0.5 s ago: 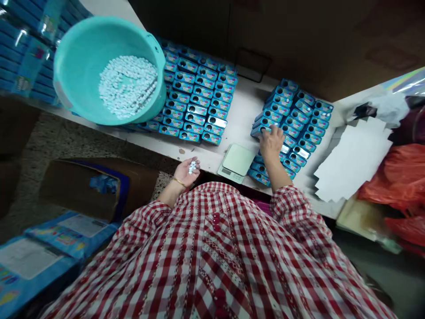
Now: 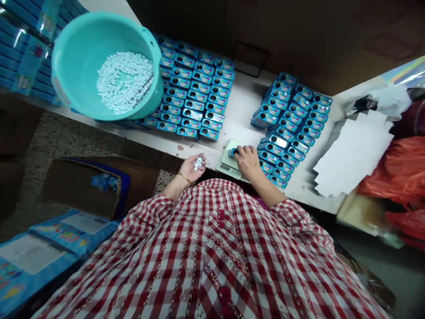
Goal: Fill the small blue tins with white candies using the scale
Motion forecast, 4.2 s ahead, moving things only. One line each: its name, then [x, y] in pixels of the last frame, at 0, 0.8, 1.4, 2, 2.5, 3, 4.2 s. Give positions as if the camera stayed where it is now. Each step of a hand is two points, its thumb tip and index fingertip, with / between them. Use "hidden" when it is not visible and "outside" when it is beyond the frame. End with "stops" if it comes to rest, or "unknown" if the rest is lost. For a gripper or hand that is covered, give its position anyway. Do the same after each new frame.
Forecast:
left hand: [200, 156]/[202, 155] [195, 160]/[197, 157] [222, 158]/[223, 156] [238, 156]/[241, 156] [235, 154]/[238, 151] [213, 157]/[213, 153] [233, 155]/[236, 156]
right hand: [238, 157]/[235, 157] [247, 159]/[249, 147] [248, 157]/[249, 147] [252, 164]/[251, 157] [239, 155]/[237, 155] [241, 157]/[239, 157] [257, 165]/[254, 163]

